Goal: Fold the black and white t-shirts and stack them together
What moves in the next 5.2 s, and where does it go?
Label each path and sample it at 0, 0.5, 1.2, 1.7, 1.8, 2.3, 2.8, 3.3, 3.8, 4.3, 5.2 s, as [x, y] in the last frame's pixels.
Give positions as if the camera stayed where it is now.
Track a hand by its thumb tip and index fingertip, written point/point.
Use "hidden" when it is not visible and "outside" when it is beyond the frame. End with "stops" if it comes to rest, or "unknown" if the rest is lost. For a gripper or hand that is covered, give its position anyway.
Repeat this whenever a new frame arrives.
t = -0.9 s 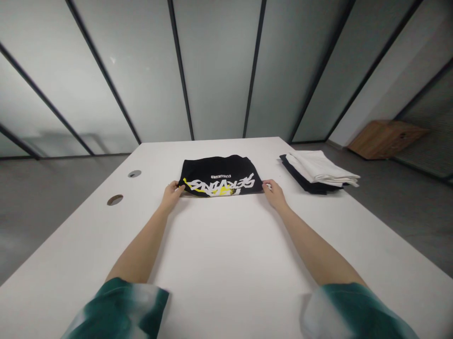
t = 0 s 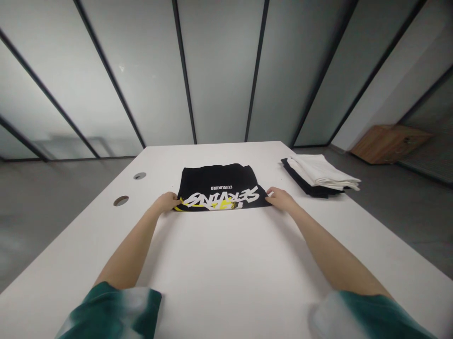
black printed t-shirt: [221, 188] [221, 205] [223, 206] [225, 206] [224, 206] [225, 206] [224, 206] [225, 206] [225, 205] [224, 205] [221, 202]
left hand: [180, 203]/[175, 206] [179, 197]/[175, 197] [194, 195]/[193, 195] [194, 195]/[193, 195] [194, 195]/[193, 195] [195, 195]/[193, 196] [194, 195]/[193, 196] [194, 195]/[192, 191] [196, 196]/[193, 189] [202, 196]/[195, 187] [205, 184]/[199, 179]
right hand: [267, 199]/[266, 196] [274, 197]/[270, 196] [239, 199]/[236, 200] [244, 190]/[243, 179] [244, 190]/[243, 183] [243, 191]/[248, 191] unknown

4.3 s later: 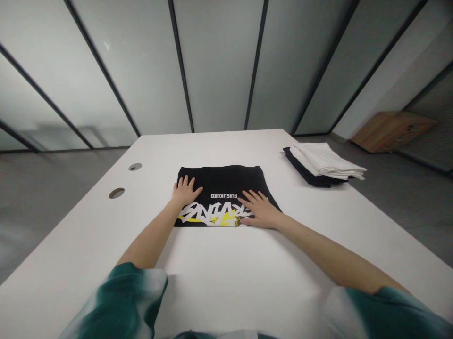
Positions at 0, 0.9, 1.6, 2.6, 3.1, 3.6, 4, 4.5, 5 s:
black printed t-shirt: [224, 196] [221, 193] [223, 192] [224, 179] [230, 186] [233, 199] [232, 199] [239, 175] [234, 147]
left hand: [201, 187]/[194, 178] [204, 175]/[197, 169] [188, 174]/[186, 173] [194, 206]/[197, 203] [226, 230]/[226, 232] [218, 171]/[212, 169] [220, 170]/[218, 169] [209, 141]/[206, 136] [203, 120]/[202, 121]
right hand: [239, 223]/[236, 200] [264, 187]/[269, 191] [252, 171]/[252, 170] [267, 197]/[261, 190] [281, 183]/[278, 183] [264, 200]/[268, 203] [269, 196]/[270, 198] [297, 160]/[302, 161] [273, 131]/[275, 122]

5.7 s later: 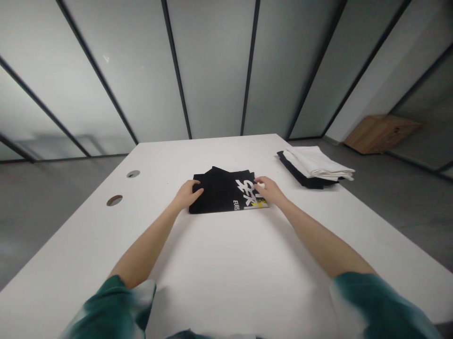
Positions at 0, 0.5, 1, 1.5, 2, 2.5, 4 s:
left hand: [200, 189]/[199, 184] [205, 195]/[203, 189] [208, 206]/[203, 187] [211, 198]/[208, 192] [228, 216]/[226, 198] [209, 204]/[213, 196] [189, 183]/[195, 182]
right hand: [255, 185]/[253, 183] [251, 190]/[249, 189] [251, 193]/[247, 187] [246, 192]/[247, 189] [247, 193]/[246, 187] [243, 200]/[240, 199] [237, 176]/[235, 169]

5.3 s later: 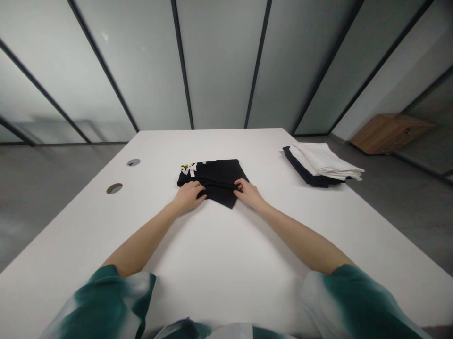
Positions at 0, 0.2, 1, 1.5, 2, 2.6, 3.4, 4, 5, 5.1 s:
left hand: [206, 195]/[205, 192] [206, 191]/[206, 190] [204, 175]/[208, 174] [210, 192]/[207, 184] [209, 191]/[211, 191] [185, 187]/[192, 180] [192, 192]/[194, 188] [188, 184]/[191, 183] [192, 197]/[194, 196] [195, 202]/[196, 202]
right hand: [236, 191]/[233, 185] [237, 185]/[231, 180] [236, 163]/[232, 163] [240, 191]/[236, 183] [238, 184]/[233, 185] [231, 180]/[228, 171] [231, 185]/[219, 172] [235, 177]/[229, 173] [245, 184]/[239, 182] [247, 185]/[244, 182]

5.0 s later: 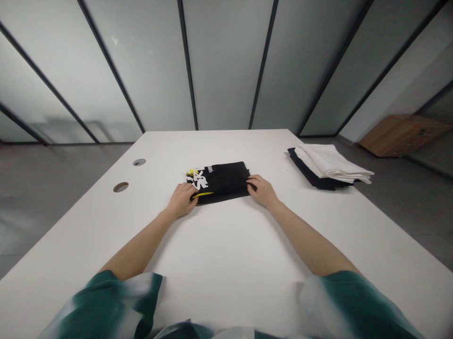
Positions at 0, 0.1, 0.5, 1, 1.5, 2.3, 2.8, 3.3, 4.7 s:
black printed t-shirt: [221, 183] [221, 183] [222, 183] [222, 186] [222, 187] [225, 186] [239, 191] stops
left hand: [196, 196]/[198, 195] [199, 202]/[199, 202] [202, 202]/[205, 196] [203, 191]/[204, 190] [219, 193]/[212, 178] [200, 177]/[198, 173] [209, 201]/[203, 206] [221, 179]/[220, 181] [216, 181]/[215, 178]
right hand: [248, 185]/[243, 183] [251, 186]/[248, 183] [241, 195]/[237, 187] [245, 184]/[246, 187] [224, 183]/[228, 173] [241, 202]/[239, 189] [265, 180]/[262, 174] [255, 184]/[256, 184] [266, 182]/[263, 180]

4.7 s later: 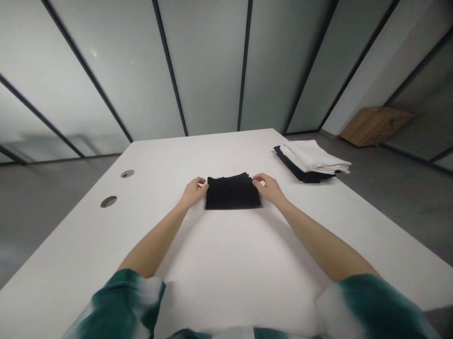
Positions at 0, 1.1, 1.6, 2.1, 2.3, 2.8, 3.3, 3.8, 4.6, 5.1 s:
black printed t-shirt: [232, 193] [231, 193] [239, 192] [401, 59] [354, 97] [309, 154] [315, 157] stops
left hand: [206, 186]/[206, 183] [208, 187]/[207, 186] [204, 183]/[206, 185] [205, 184]/[207, 186] [206, 184]/[207, 187] [207, 186]/[208, 187] [197, 185]/[196, 181] [208, 194]/[200, 184] [210, 194]/[201, 184] unknown
right hand: [254, 182]/[252, 180] [247, 189]/[248, 184] [248, 187]/[244, 185] [359, 94]/[389, 63] [332, 130]/[334, 117] [311, 165]/[311, 158] [250, 182]/[247, 175] [240, 193]/[243, 180] stops

